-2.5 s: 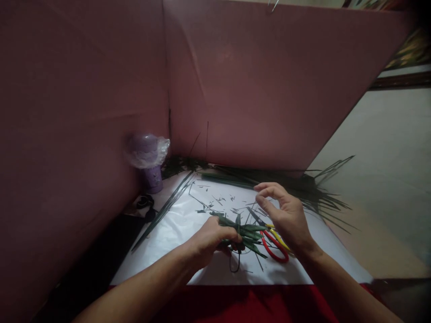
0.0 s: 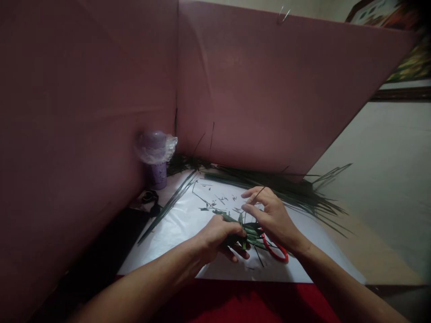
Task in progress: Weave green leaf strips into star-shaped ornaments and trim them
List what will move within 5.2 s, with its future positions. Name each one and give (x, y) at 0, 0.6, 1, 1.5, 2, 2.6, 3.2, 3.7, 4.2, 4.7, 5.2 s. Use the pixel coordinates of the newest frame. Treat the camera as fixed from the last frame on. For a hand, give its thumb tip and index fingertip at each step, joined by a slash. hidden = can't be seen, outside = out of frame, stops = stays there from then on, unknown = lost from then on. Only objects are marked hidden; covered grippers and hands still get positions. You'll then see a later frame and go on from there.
left hand: (244, 235)/(248, 239) (244, 239)/(246, 242) (245, 236)/(248, 236) (244, 232)/(246, 233) (244, 233)/(246, 234) (246, 238)/(246, 241) (253, 236)/(249, 237) (253, 237)/(248, 241) (253, 239)/(247, 243) (250, 233)/(248, 232) (245, 233)/(247, 229)
right hand: (244, 204)/(247, 209) (248, 199)/(251, 205) (245, 221)/(250, 228) (246, 217)/(249, 223) (246, 210)/(250, 217) (247, 209)/(252, 216) (248, 216)/(252, 221) (248, 217)/(252, 225) (246, 222)/(248, 229) (251, 218)/(251, 222) (255, 214)/(253, 219)

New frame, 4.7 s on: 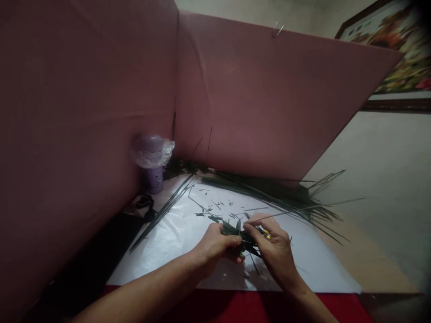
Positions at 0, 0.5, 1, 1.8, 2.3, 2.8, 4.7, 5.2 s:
green woven leaf star ornament: (240, 239) (242, 235) (248, 238) (258, 228) (273, 236) (274, 237) (268, 240) (266, 240)
left hand: (246, 240)/(244, 239) (241, 241)/(243, 236) (246, 244)/(249, 239) (250, 230)/(247, 221) (248, 229)/(245, 232) (249, 234)/(244, 239) (246, 251)/(260, 244) (251, 254)/(261, 244)
right hand: (247, 225)/(247, 229) (251, 220)/(249, 225) (254, 221)/(253, 225) (264, 215)/(265, 217) (257, 233)/(257, 225) unknown

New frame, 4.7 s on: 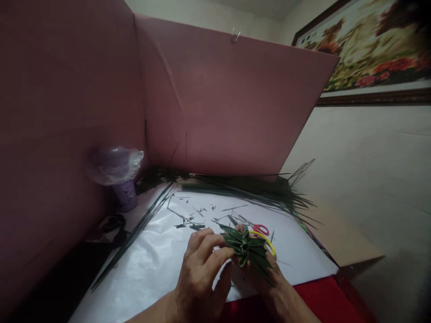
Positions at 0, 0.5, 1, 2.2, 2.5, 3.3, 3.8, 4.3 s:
green woven leaf star ornament: (245, 246) (242, 247) (239, 247) (235, 247) (226, 241) (222, 247) stops
left hand: (223, 264)/(236, 253) (229, 265)/(237, 254) (222, 270)/(235, 253) (224, 262)/(231, 241) (222, 247)/(225, 244) (227, 248)/(226, 245) (230, 250)/(226, 252) (230, 252)/(223, 259)
right hand: (240, 220)/(235, 213) (242, 229)/(245, 227) unknown

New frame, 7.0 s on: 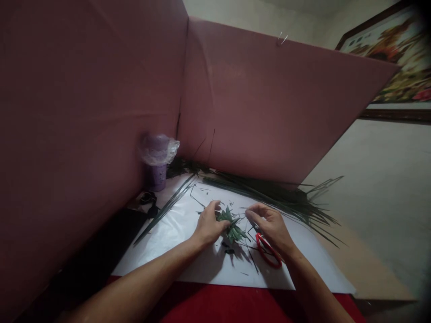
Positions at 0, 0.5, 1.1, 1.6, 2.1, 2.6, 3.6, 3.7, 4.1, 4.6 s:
left hand: (227, 222)/(222, 204) (234, 229)/(230, 221) (236, 232)/(235, 227) (235, 231)/(233, 228) (233, 233)/(232, 229) (233, 235)/(233, 230) (232, 235)/(230, 227) stops
right hand: (248, 210)/(247, 216) (248, 211)/(245, 215) (239, 220)/(239, 224) (241, 223)/(239, 226) (241, 228)/(238, 228) (241, 230)/(238, 232) (240, 231)/(236, 233) (240, 231)/(236, 235) (239, 233)/(235, 240) (239, 232)/(233, 237)

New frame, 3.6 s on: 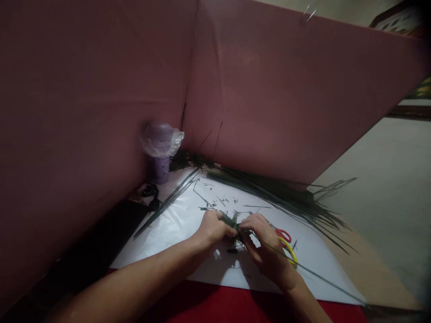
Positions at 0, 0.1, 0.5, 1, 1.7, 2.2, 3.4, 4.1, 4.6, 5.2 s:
green woven leaf star ornament: (234, 226) (234, 226) (234, 226) (233, 224) (231, 220) (232, 220) (231, 218) (230, 216) (227, 214) (228, 218)
left hand: (236, 235)/(234, 227) (236, 235)/(234, 228) (236, 234)/(233, 227) (237, 233)/(232, 226) (234, 227)/(233, 222) (235, 229)/(234, 223) (235, 219)/(232, 217) (234, 218)/(231, 217) (232, 209)/(227, 210) (217, 195)/(215, 197)
right hand: (245, 232)/(241, 234) (245, 232)/(241, 236) (243, 233)/(239, 241) (244, 233)/(237, 238) (242, 238)/(235, 234) (240, 241)/(232, 235) (242, 237)/(236, 232) (239, 239)/(233, 234) (245, 234)/(240, 232) (240, 225)/(238, 225)

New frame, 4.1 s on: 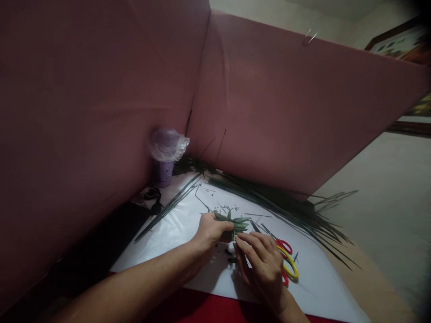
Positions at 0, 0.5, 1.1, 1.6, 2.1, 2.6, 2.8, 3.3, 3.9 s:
green woven leaf star ornament: (232, 223) (229, 220) (229, 225) (226, 227) (227, 225) (234, 233) (232, 237) (234, 232) (231, 231)
left hand: (236, 225)/(233, 224) (234, 216)/(229, 217) (220, 201)/(217, 204) (214, 201)/(214, 201) (213, 201)/(213, 201) (227, 221)/(234, 217) (236, 228)/(239, 227) unknown
right hand: (241, 247)/(235, 241) (247, 243)/(242, 240) (242, 233)/(239, 233) (245, 223)/(242, 221) (242, 216)/(241, 218) (246, 221)/(244, 223) (245, 227)/(242, 228) (251, 237)/(247, 236) (242, 267)/(235, 269)

